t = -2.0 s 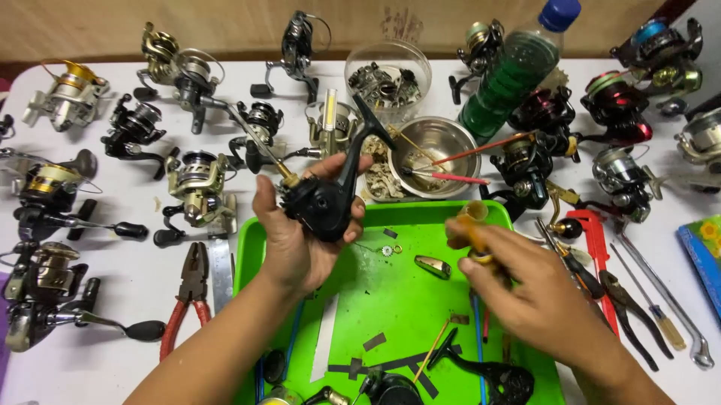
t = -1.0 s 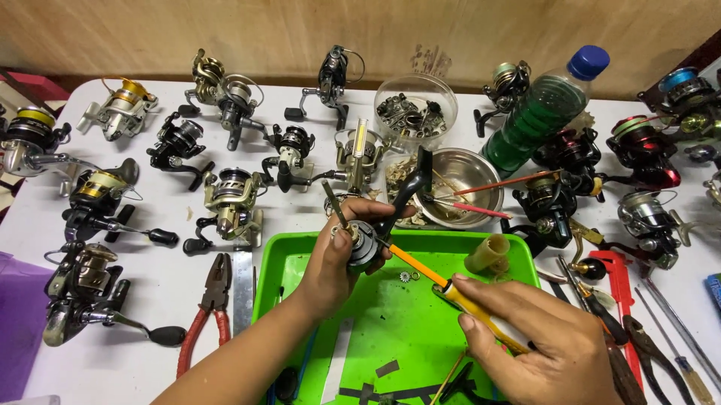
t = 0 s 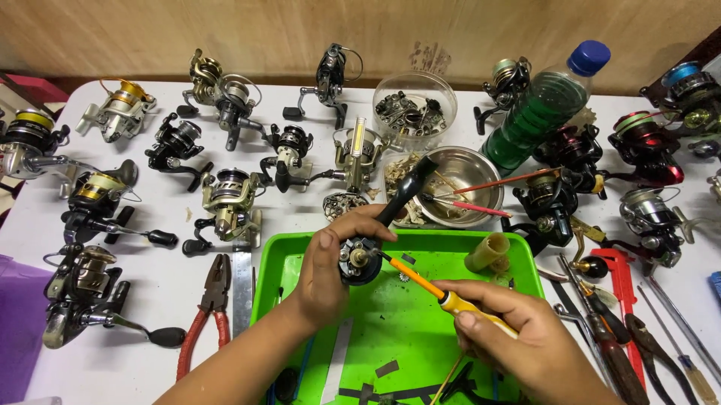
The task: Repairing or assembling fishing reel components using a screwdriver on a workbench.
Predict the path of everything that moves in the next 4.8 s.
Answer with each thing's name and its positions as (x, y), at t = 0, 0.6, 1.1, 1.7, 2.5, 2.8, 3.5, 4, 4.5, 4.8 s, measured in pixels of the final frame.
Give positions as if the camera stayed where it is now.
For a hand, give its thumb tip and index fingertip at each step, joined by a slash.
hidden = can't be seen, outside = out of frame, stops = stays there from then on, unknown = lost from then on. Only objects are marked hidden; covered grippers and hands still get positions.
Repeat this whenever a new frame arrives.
black fishing reel body: (362, 256) (364, 269) (365, 272) (363, 260) (370, 251) stops
yellow-handled screwdriver with orange shaft: (451, 300) (455, 312) (456, 317) (454, 301) (456, 289) (454, 287) (454, 286) (454, 283) stops
left hand: (324, 235)/(390, 240) (334, 242)/(390, 261) (337, 244)/(392, 264) (331, 231)/(389, 253) (343, 222)/(388, 245) (341, 222)/(384, 240) (342, 221)/(385, 243) (343, 223)/(381, 237) (341, 220)/(384, 237) (340, 219)/(385, 242)
right hand: (460, 318)/(440, 289) (454, 324)/(448, 288) (456, 324)/(454, 291) (449, 310)/(459, 287) (448, 305)/(456, 269) (455, 300)/(458, 279) (447, 302)/(455, 274) (448, 303)/(456, 271) (458, 301)/(453, 273) (450, 299)/(459, 274)

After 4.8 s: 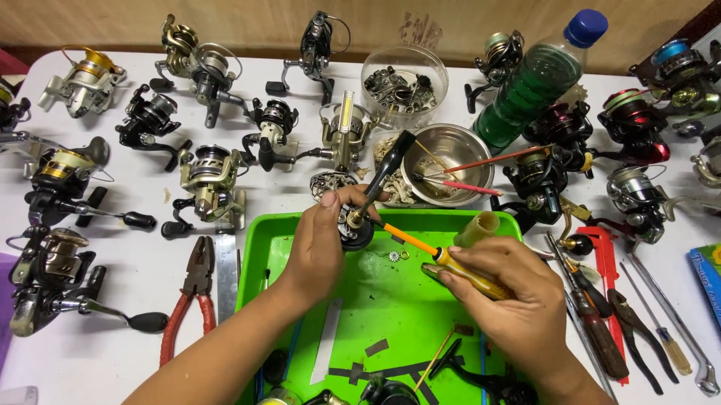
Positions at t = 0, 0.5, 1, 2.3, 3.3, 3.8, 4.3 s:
right hand: (441, 277)/(450, 252) (441, 276)/(451, 252) (451, 282)/(453, 245) (448, 275)/(457, 250) (458, 272)/(447, 262) (455, 277)/(452, 250) (460, 277)/(465, 257)

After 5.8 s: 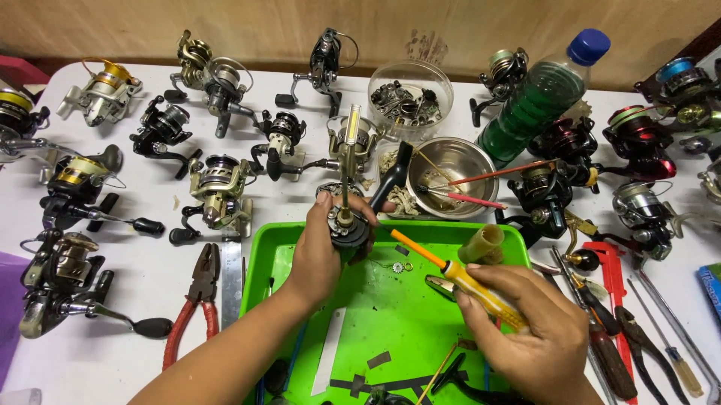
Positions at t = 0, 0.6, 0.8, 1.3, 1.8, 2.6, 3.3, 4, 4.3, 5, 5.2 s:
black fishing reel body: (348, 227) (347, 224) (348, 224) (347, 223) (346, 231) (349, 238) (355, 243) (352, 229) (357, 228) stops
yellow-handled screwdriver with orange shaft: (454, 271) (420, 289) (419, 290) (421, 291) (427, 292) (423, 302) (426, 311) (427, 295) stops
left hand: (327, 193)/(369, 223) (320, 192)/(367, 215) (321, 192)/(368, 216) (320, 193)/(367, 218) (313, 200)/(369, 221) (308, 212)/(368, 222) (313, 222)/(373, 226) (312, 206)/(371, 215) (322, 205)/(377, 216) stops
right hand: (463, 293)/(472, 273) (431, 313)/(429, 285) (431, 313)/(430, 286) (433, 314)/(429, 287) (440, 314)/(433, 286) (422, 315)/(426, 285) (421, 320)/(421, 289) (425, 303)/(431, 286) (434, 304)/(429, 288) (439, 299)/(421, 282) (431, 306)/(430, 283)

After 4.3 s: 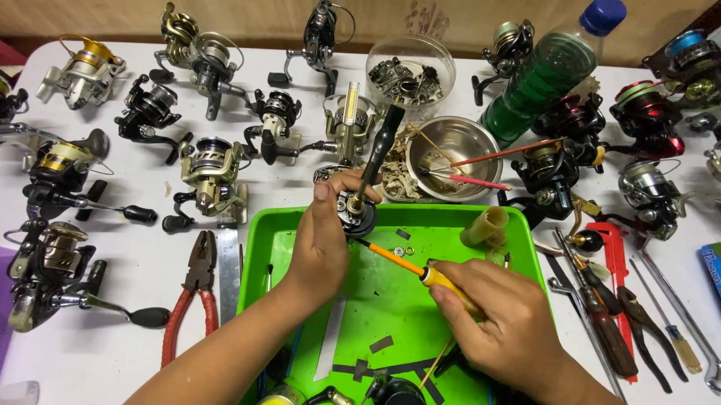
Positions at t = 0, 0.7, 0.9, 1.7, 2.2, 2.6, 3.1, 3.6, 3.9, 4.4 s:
yellow-handled screwdriver with orange shaft: (433, 278) (435, 277) (432, 277) (437, 276) (438, 270) (435, 275) (427, 275) (421, 268) (434, 273) (431, 273)
left hand: (319, 188)/(376, 200) (320, 192)/(376, 201) (320, 188)/(371, 195) (316, 190)/(375, 198) (317, 189)/(371, 196) (320, 193)/(372, 199) (309, 188)/(364, 191) (300, 185)/(357, 187) (306, 192)/(358, 186) (303, 187)/(365, 194)
right hand: (437, 289)/(431, 273) (441, 284)/(422, 267) (433, 291)/(432, 268) (439, 283)/(444, 267) (438, 276)/(445, 264) (438, 288)/(430, 270) (419, 295)/(420, 255) (424, 279)/(420, 255) (429, 284)/(432, 265) (431, 285)/(431, 266)

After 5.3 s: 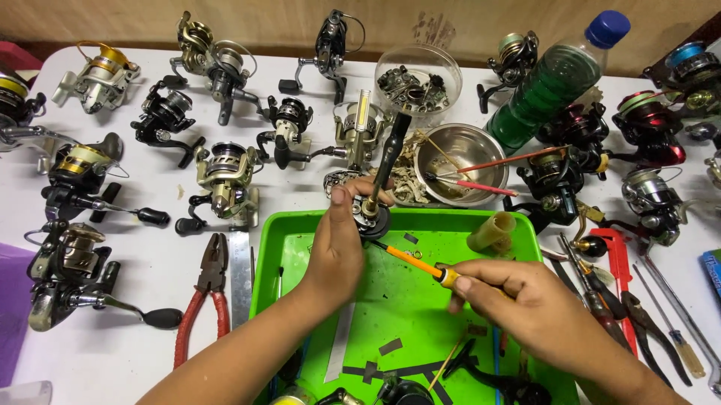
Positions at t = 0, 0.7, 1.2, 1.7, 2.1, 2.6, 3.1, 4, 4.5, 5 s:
right hand: (457, 285)/(441, 285) (455, 282)/(457, 266) (453, 287)/(455, 265) (449, 301)/(453, 258) (448, 299)/(451, 256) (458, 301)/(447, 267) (459, 300)/(445, 273) (466, 300)/(453, 266) (473, 290)/(461, 265) (476, 293)/(468, 264)

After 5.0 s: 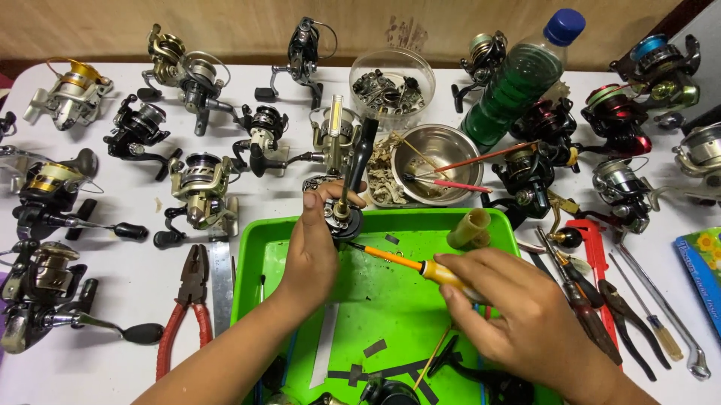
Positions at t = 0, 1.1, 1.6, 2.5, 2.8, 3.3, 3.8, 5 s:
black fishing reel body: (342, 217) (345, 219) (345, 218) (342, 215) (341, 216) (323, 217) (324, 220) (333, 227)
yellow-handled screwdriver with orange shaft: (430, 270) (429, 278) (426, 280) (425, 276) (426, 278) (450, 265) (426, 256) (427, 265)
left hand: (307, 195)/(358, 204) (310, 197)/(361, 206) (309, 195)/(361, 206) (306, 193)/(357, 203) (305, 193)/(357, 205) (286, 178)/(341, 201) (286, 185)/(345, 210) (296, 198)/(357, 215)
right hand: (448, 288)/(439, 260) (437, 309)/(433, 259) (438, 300)/(427, 273) (432, 297)/(425, 266) (443, 294)/(426, 270) (455, 287)/(448, 254) (432, 276)/(423, 243) (431, 281)/(425, 253)

